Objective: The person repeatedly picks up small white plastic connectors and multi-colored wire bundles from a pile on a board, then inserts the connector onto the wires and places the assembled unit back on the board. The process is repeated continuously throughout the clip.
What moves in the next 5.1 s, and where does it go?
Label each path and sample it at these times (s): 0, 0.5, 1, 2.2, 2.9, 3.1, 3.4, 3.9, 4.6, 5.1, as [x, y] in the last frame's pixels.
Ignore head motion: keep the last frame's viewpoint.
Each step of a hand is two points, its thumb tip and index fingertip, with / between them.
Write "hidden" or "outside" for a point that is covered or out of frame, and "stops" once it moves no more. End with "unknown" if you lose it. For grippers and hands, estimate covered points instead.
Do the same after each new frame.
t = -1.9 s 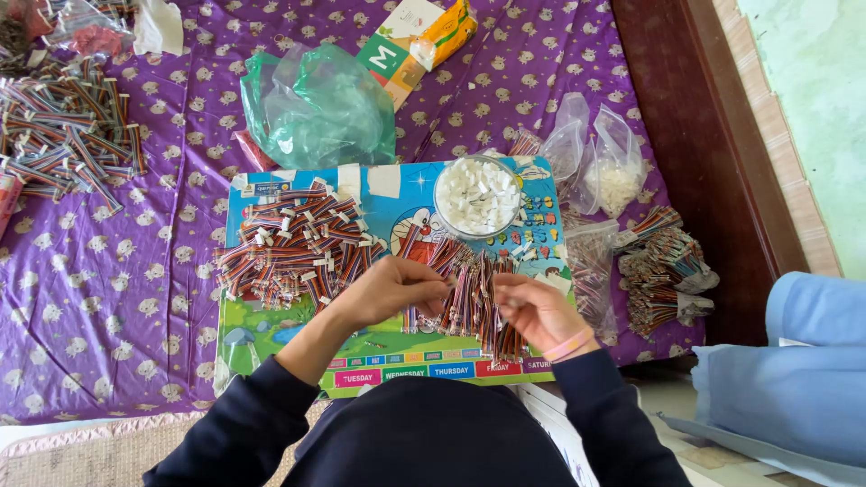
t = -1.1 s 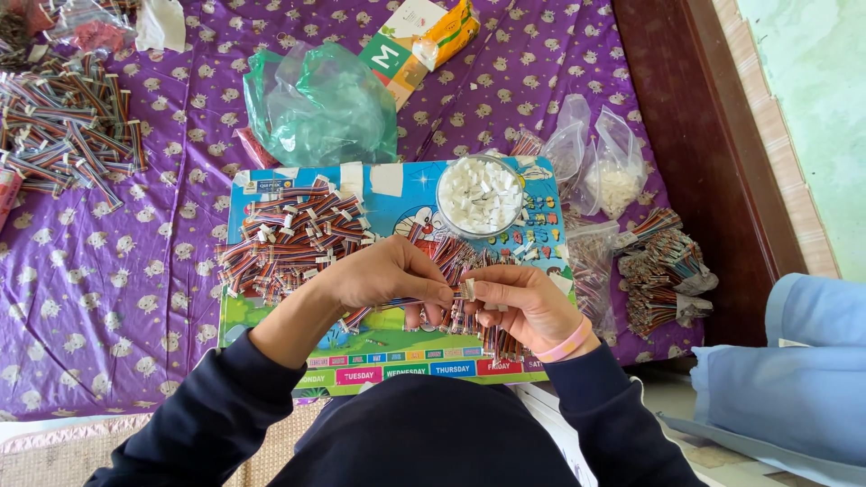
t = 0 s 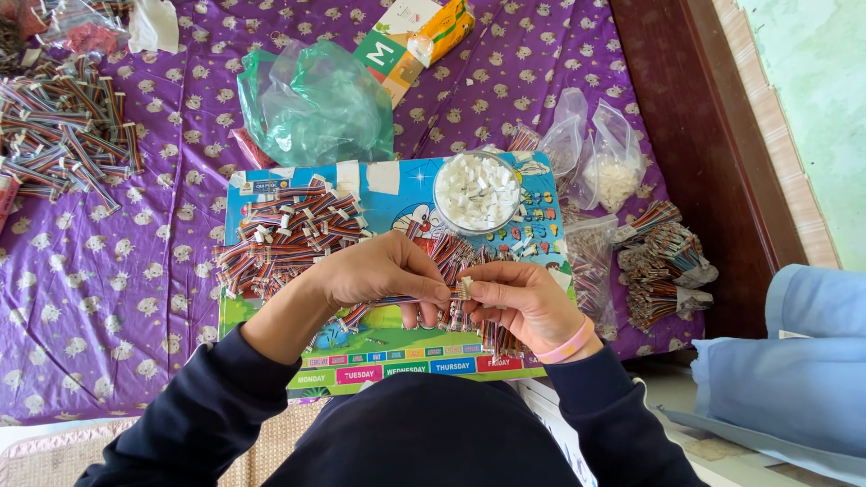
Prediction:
left hand: [448, 296]/[453, 302] [447, 296]/[453, 299] [443, 301]/[449, 303] [444, 302]/[451, 308] [448, 289]/[457, 304] [440, 283]/[451, 297] [438, 287]/[441, 306] [425, 274]/[414, 272] [409, 279]/[402, 260] [426, 263]/[425, 269]
right hand: [475, 290]/[463, 278] [474, 290]/[463, 277] [472, 297]/[462, 286] [470, 296]/[459, 283] [462, 288]/[460, 280] [455, 287]/[455, 278] [450, 286]/[448, 281] [477, 256]/[472, 268] [452, 283]/[438, 281] [423, 284]/[414, 285]

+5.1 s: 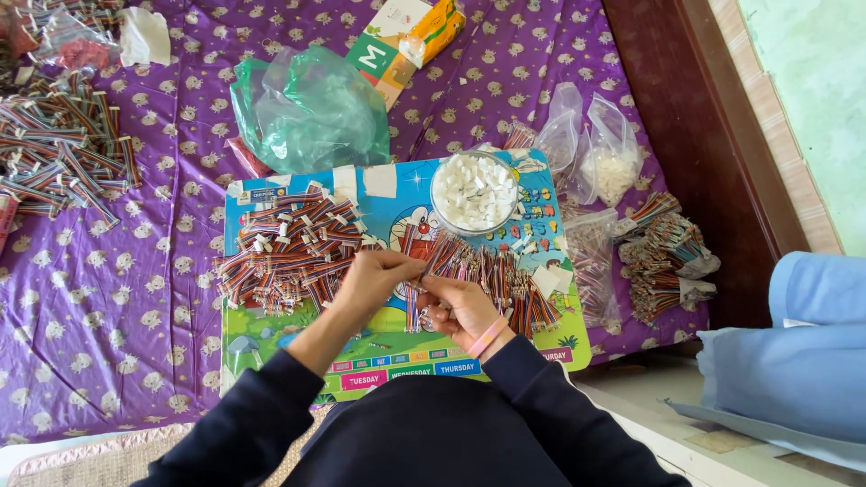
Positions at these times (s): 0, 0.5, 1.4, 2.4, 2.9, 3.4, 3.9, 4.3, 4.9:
multicolored wire bundle: [414, 283] [433, 271] [414, 305] [397, 308] [398, 305] [396, 303] [396, 309] [400, 312] [402, 304]
small white plastic connector: hidden hidden [458, 265] [457, 288] [460, 289] [457, 289] [454, 290] [453, 297] [452, 287]
left hand: [426, 262]/[426, 268] [441, 251]/[443, 273] [448, 291]/[456, 301] [445, 301]/[449, 308] [446, 300]/[450, 308] [443, 298]/[447, 302] [442, 301]/[448, 304] [442, 306]/[447, 311] [445, 287]/[445, 297]
right hand: [423, 282]/[414, 284] [459, 284]/[452, 296] [469, 268]/[447, 258] [467, 290]/[456, 283] [471, 292]/[460, 283] [464, 291]/[456, 281] [459, 293]/[455, 285] [455, 300]/[451, 294] [454, 293]/[450, 289]

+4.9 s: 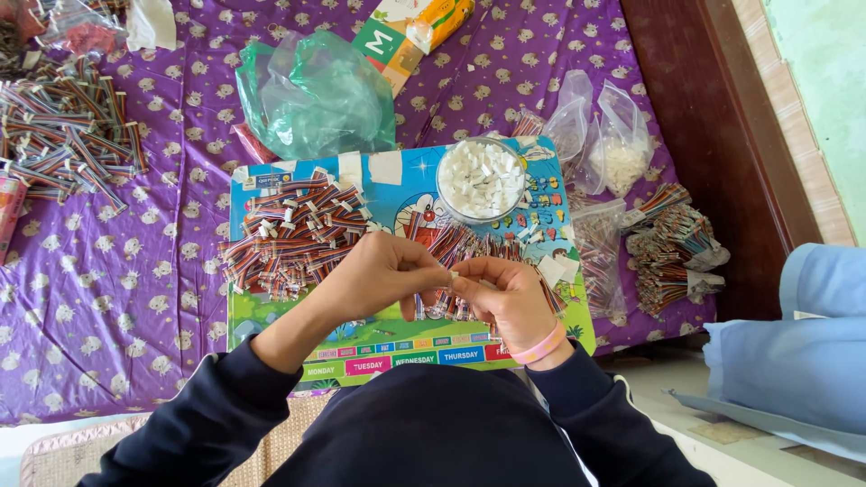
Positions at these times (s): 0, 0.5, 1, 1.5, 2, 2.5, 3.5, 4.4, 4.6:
multicolored wire bundle: [402, 292] [401, 292] [396, 296] [375, 295] hidden hidden hidden hidden hidden
small white plastic connector: [453, 276] [457, 275] [448, 281] [414, 266] hidden hidden hidden hidden hidden
multicolored wire bundle: hidden hidden hidden hidden [417, 288] [425, 260] [437, 304] [412, 293] [412, 296]
left hand: [446, 276]/[446, 286] [439, 281]/[446, 304] [436, 282]/[439, 298] [416, 267]/[412, 280] [414, 294]/[409, 302] [435, 275]/[440, 279] [471, 281]/[468, 296] [448, 291]/[457, 296] [449, 295]/[461, 299]
right hand: [455, 282]/[451, 278] [459, 280]/[455, 272] [444, 286]/[441, 279] [457, 266]/[448, 263] [466, 281]/[458, 287] [432, 293]/[425, 298] [439, 257]/[433, 259] [453, 271]/[445, 263] [459, 279]/[445, 279]

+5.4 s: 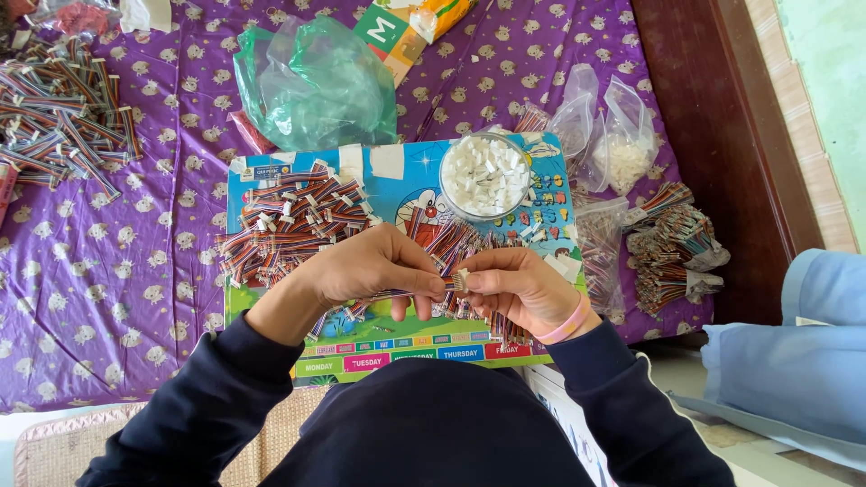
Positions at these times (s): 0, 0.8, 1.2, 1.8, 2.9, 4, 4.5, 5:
multicolored wire bundle: [390, 294] [393, 300] [389, 301] [390, 298] [397, 303] [398, 293] [366, 278] hidden
small white plastic connector: [461, 279] [463, 284] [459, 290] [457, 289] [450, 295] [453, 278] hidden hidden
left hand: [442, 291]/[448, 296] [444, 296]/[451, 300] [438, 301]/[445, 305] [437, 301]/[446, 304] [441, 298]/[443, 312] [441, 281]/[429, 296] [374, 244]/[378, 249] [428, 244]/[423, 246]
right hand: [472, 283]/[460, 272] [473, 288]/[463, 277] [465, 293]/[455, 280] [464, 295]/[456, 280] [448, 302]/[445, 293] [451, 283]/[451, 274] [510, 250]/[501, 245] [476, 265]/[465, 263]

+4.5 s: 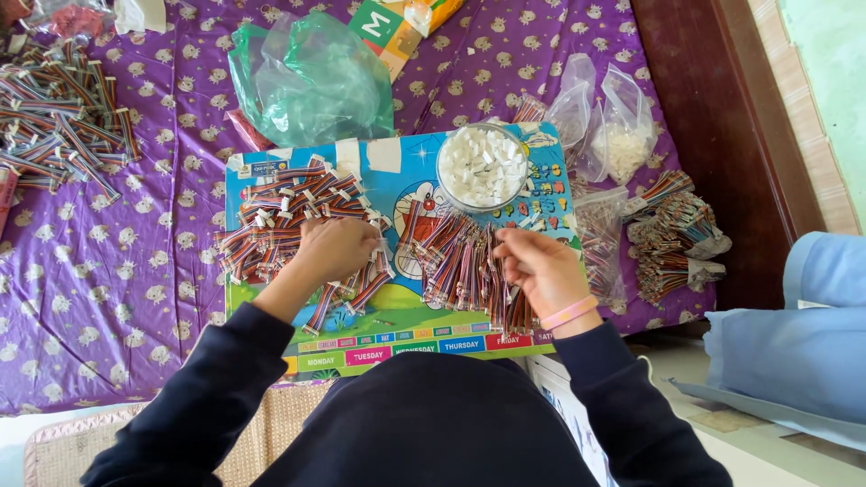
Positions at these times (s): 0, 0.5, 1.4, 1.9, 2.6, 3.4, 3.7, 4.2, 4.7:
multicolored wire bundle: hidden [427, 241] [454, 231] [447, 243] [450, 273] [421, 289] [422, 297] [417, 299] [398, 298]
left hand: [373, 237]/[376, 241] [427, 236]/[422, 238] [471, 253]/[473, 281] [454, 235]/[466, 248] [475, 256]/[474, 275] [452, 271]/[459, 284] [451, 285]/[460, 294] [454, 294]/[463, 304] [446, 293]/[451, 300]
right hand: [509, 239]/[499, 234] [475, 255]/[463, 253] [455, 270]/[454, 288] [453, 281]/[448, 302] [463, 216]/[461, 226] [473, 248]/[460, 234] [467, 268]/[453, 244] [466, 275]/[449, 266] [476, 279]/[460, 266]

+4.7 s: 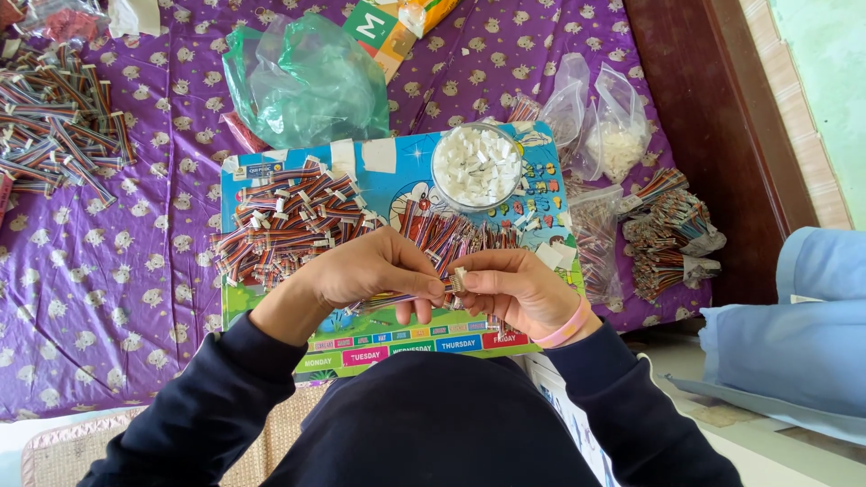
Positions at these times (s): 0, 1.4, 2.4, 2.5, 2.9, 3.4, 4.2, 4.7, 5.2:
multicolored wire bundle: [392, 299] [396, 294] [391, 285] [393, 284] [395, 282] [372, 288] hidden hidden hidden
small white plastic connector: [460, 277] [458, 278] [450, 273] [451, 266] [451, 265] [408, 257] hidden hidden hidden
multicolored wire bundle: hidden hidden hidden hidden hidden hidden [431, 253] [431, 233] [445, 279]
left hand: [440, 293]/[445, 301] [444, 288]/[449, 293] [429, 274]/[439, 287] [433, 270]/[440, 287] [438, 266]/[442, 293] [400, 253]/[399, 267] [433, 244]/[430, 250] [444, 238]/[450, 253] [474, 262]/[459, 293]
right hand: [471, 280]/[454, 267] [463, 284]/[455, 275] [449, 278]/[444, 266] [447, 274]/[444, 261] [451, 272]/[446, 261] [456, 264]/[448, 254] [456, 258]/[449, 254] [435, 270]/[431, 273] [448, 229]/[440, 246]

